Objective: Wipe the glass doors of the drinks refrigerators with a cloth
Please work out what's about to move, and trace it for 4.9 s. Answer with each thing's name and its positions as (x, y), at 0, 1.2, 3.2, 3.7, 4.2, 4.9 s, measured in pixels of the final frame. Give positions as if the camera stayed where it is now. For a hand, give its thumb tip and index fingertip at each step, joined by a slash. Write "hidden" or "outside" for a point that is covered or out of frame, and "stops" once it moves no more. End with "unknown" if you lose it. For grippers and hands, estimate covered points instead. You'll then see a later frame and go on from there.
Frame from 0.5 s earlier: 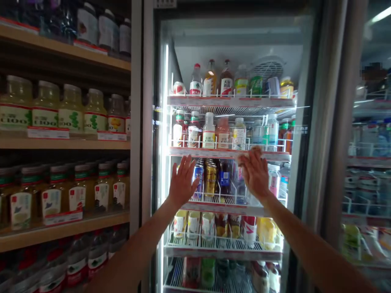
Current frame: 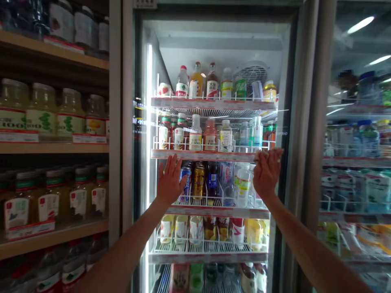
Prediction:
small beige cloth: (266, 158) (265, 144) hidden (231, 121) (264, 113) (222, 141)
left hand: (185, 175)/(182, 159) (187, 160)/(182, 144) (176, 162)/(172, 145) (170, 157)/(170, 142) (167, 144)/(161, 127) (220, 140)/(224, 128)
right hand: (251, 169)/(253, 156) (253, 153)/(257, 140) unknown

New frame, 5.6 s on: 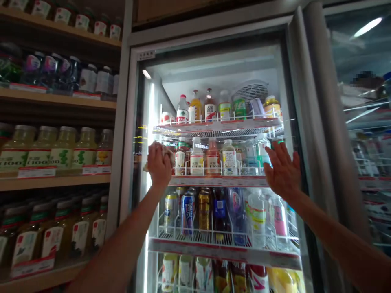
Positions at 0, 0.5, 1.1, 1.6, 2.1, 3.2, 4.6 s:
small beige cloth: (160, 155) (159, 163) (200, 178) (162, 170) (157, 154) hidden (228, 121)
left hand: (178, 156)/(175, 142) (176, 166)/(174, 152) (193, 178)/(194, 163) (177, 176)/(177, 163) (174, 157)/(172, 145) unknown
right hand: (265, 163)/(266, 147) (266, 164)/(267, 147) (266, 164)/(266, 148) (266, 164)/(267, 150) (267, 165)/(268, 150) (267, 164)/(267, 149) (282, 158)/(282, 140)

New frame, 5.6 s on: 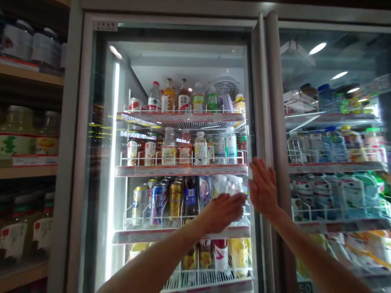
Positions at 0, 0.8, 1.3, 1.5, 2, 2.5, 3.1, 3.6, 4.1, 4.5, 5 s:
small beige cloth: (237, 204) (177, 223) (146, 220) (134, 229) (128, 223) (103, 209) (117, 206) (118, 204) (120, 192) (110, 184) (160, 197)
left hand: (235, 207)/(241, 201) (179, 230)/(187, 222) (147, 234)/(155, 225) (137, 232)/(142, 222) (131, 232)/(136, 222) (128, 216)/(119, 202) (138, 217)/(132, 202) (129, 207)/(120, 192) (135, 198)/(129, 182) (136, 191)/(127, 176) (162, 202)/(164, 187)
right hand: (250, 179)/(251, 162) (203, 206)/(198, 193) stops

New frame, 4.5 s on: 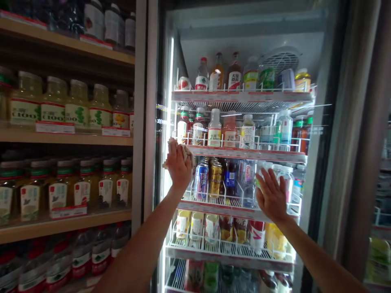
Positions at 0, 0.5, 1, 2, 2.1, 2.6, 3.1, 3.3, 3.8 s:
small beige cloth: (178, 155) (219, 172) (246, 173) (304, 177) (292, 153) (280, 167) (232, 147) (227, 149) (203, 159)
left hand: (196, 164)/(193, 149) (219, 177)/(224, 163) (255, 187)/(261, 175) (307, 186)/(316, 179) (303, 173)/(308, 161) (277, 167)/(282, 156) (240, 161)/(243, 146) (231, 158)/(234, 145) (202, 159)/(205, 145)
right hand: (257, 188)/(258, 175) (263, 187)/(266, 172) (291, 185)/(294, 168) (324, 182)/(335, 163) (323, 180)/(334, 161) (304, 169)/(315, 150) (271, 159)/(277, 142) (270, 159)/(274, 142) (259, 156)/(264, 138)

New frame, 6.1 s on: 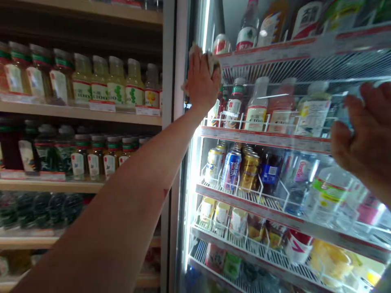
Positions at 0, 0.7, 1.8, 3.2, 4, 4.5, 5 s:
small beige cloth: (203, 67) (239, 72) hidden (388, 71) outside (323, 146) outside
left hand: (221, 72)/(214, 55) (256, 76)/(247, 47) (227, 116)/(214, 94) (226, 121)/(218, 97) (226, 140)/(217, 118) (224, 140)/(217, 119) (225, 153)/(225, 133)
right hand: (335, 124)/(347, 98) (338, 119)/(347, 87) unknown

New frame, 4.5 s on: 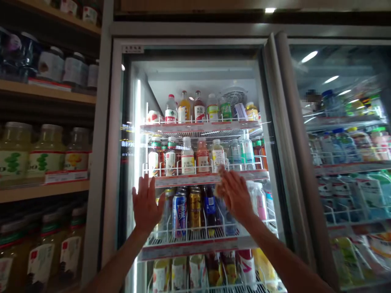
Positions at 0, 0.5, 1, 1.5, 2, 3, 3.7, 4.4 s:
small beige cloth: (222, 183) (245, 182) (267, 178) (224, 191) (246, 191) (236, 198) (218, 200) (215, 172)
left hand: (164, 193)/(154, 177) (167, 204)/(161, 189) (169, 212)/(163, 197) (169, 212)/(164, 197) (170, 212)/(164, 197) (169, 212)/(164, 197) (169, 212)/(164, 197) (166, 207)/(162, 190)
right hand: (237, 186)/(236, 171) (245, 189)/(245, 174) (252, 189)/(257, 174) (234, 199)/(231, 185) (244, 195)/(244, 181) (247, 204)/(245, 190) (227, 204)/(223, 189) (225, 176)/(222, 161)

